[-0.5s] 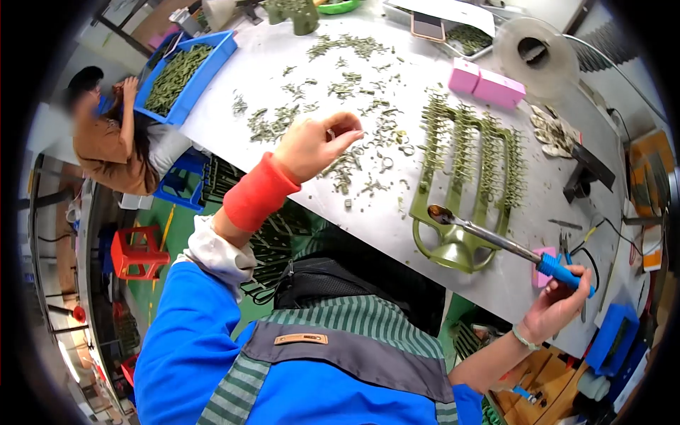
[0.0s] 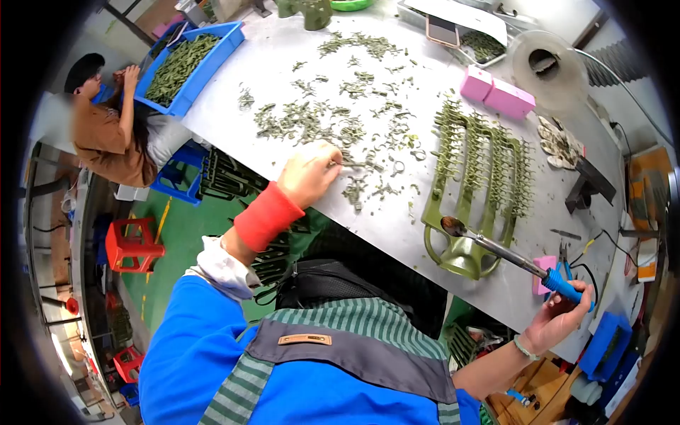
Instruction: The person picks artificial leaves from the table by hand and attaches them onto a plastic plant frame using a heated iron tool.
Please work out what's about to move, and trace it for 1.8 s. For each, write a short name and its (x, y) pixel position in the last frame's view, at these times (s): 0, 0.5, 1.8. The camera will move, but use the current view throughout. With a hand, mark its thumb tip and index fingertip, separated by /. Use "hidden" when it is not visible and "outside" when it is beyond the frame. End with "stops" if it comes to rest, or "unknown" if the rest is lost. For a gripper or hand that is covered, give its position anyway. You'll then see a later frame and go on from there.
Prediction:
soldering iron with blue handle: (516, 260) (523, 272) (533, 258)
small green artificial leaf: (347, 164) (419, 169) (481, 211)
left hand: (338, 166)/(337, 160) (398, 165)/(413, 162) (472, 206)/(478, 204)

